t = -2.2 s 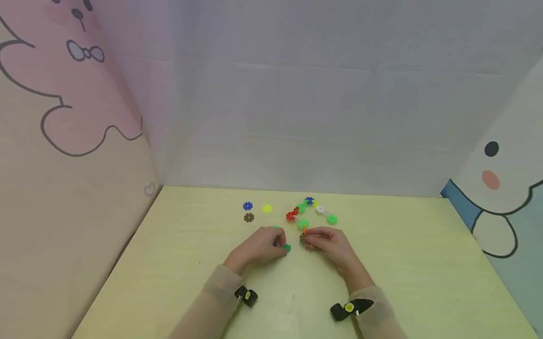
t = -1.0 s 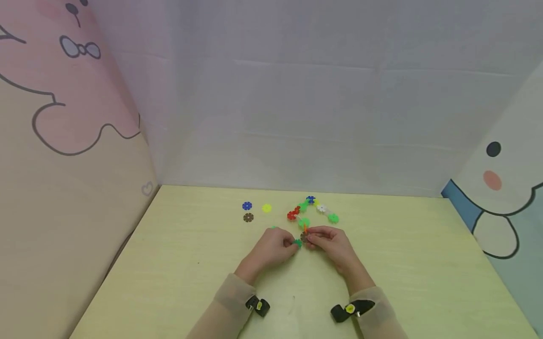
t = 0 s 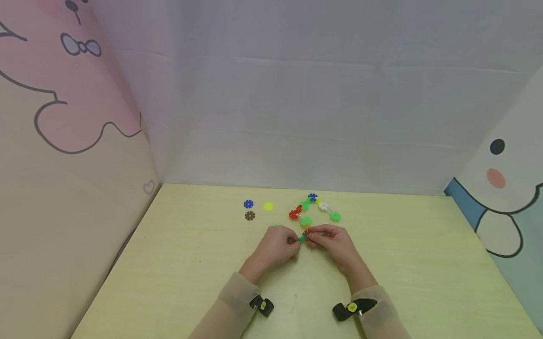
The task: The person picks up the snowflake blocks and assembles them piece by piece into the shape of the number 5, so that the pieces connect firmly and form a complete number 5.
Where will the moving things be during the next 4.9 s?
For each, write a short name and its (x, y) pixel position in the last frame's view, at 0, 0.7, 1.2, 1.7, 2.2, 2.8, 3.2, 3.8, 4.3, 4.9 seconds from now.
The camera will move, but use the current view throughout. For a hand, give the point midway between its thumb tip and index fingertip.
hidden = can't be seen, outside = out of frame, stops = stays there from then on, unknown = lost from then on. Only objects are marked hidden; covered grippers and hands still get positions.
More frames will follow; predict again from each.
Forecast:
left hand: (299, 247) (298, 247) (298, 246) (300, 246) (299, 247) (302, 247) (286, 240) (279, 244) (278, 246) (283, 244)

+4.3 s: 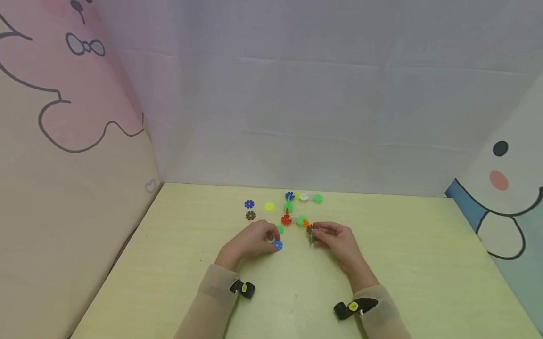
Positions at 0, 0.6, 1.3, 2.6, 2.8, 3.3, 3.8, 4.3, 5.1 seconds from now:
light blue snowflake block: (277, 245) (282, 241) (304, 247) (307, 248) stops
left hand: (278, 245) (283, 244) (301, 250) (307, 250) stops

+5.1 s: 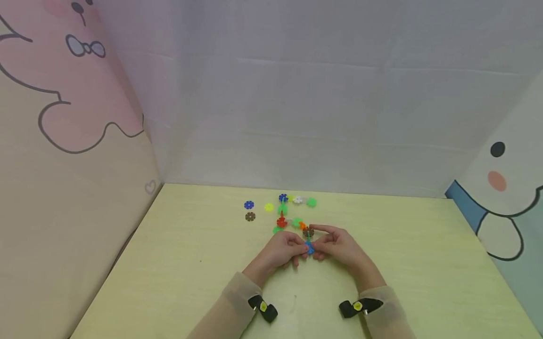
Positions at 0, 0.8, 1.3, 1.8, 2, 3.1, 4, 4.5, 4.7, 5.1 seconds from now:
light green snowflake block: (277, 230) (278, 230) (278, 231) (278, 233) (278, 234) (295, 243) (305, 246) stops
left hand: (307, 249) (280, 231) (277, 231) (277, 234) (276, 235) (292, 243) (301, 249) stops

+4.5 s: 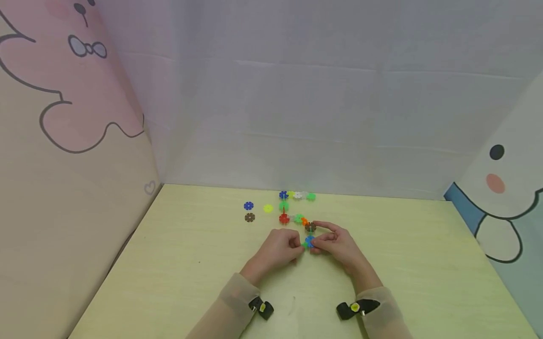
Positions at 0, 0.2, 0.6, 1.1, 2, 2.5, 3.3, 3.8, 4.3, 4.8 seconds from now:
brown snowflake block: (249, 218) (249, 218) (249, 218) (249, 218) (249, 218) (249, 218) (251, 223) (252, 224) (262, 227) (291, 243)
left hand: (301, 251) (300, 252) (301, 252) (302, 253) (286, 235) (251, 215) (249, 224) (250, 225) (260, 228) (288, 244)

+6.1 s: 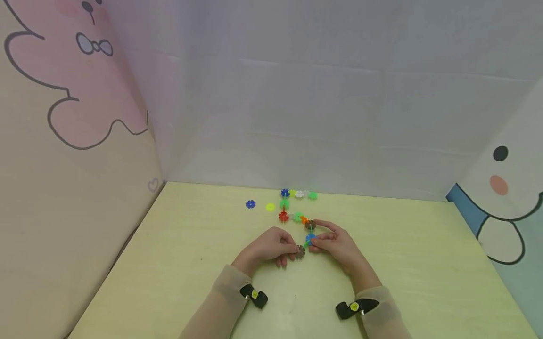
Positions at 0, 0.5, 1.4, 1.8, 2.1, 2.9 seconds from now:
left hand: (296, 253) (296, 251) (298, 251) (300, 250) (303, 250) (281, 226)

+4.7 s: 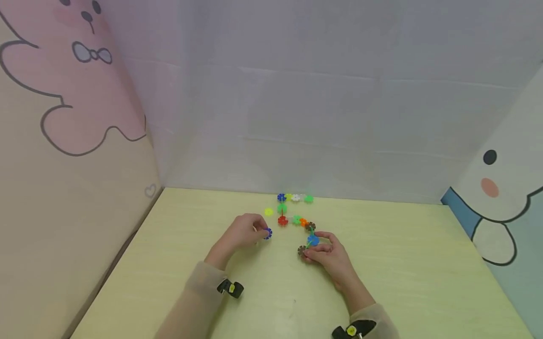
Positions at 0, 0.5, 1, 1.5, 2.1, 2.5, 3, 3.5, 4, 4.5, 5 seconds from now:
dark blue snowflake block: (267, 234) (284, 245) (290, 252) stops
left hand: (266, 233) (281, 247) (287, 252) (290, 254) (291, 253) (291, 252) (291, 253) (291, 254) (293, 256) (288, 249) (268, 214)

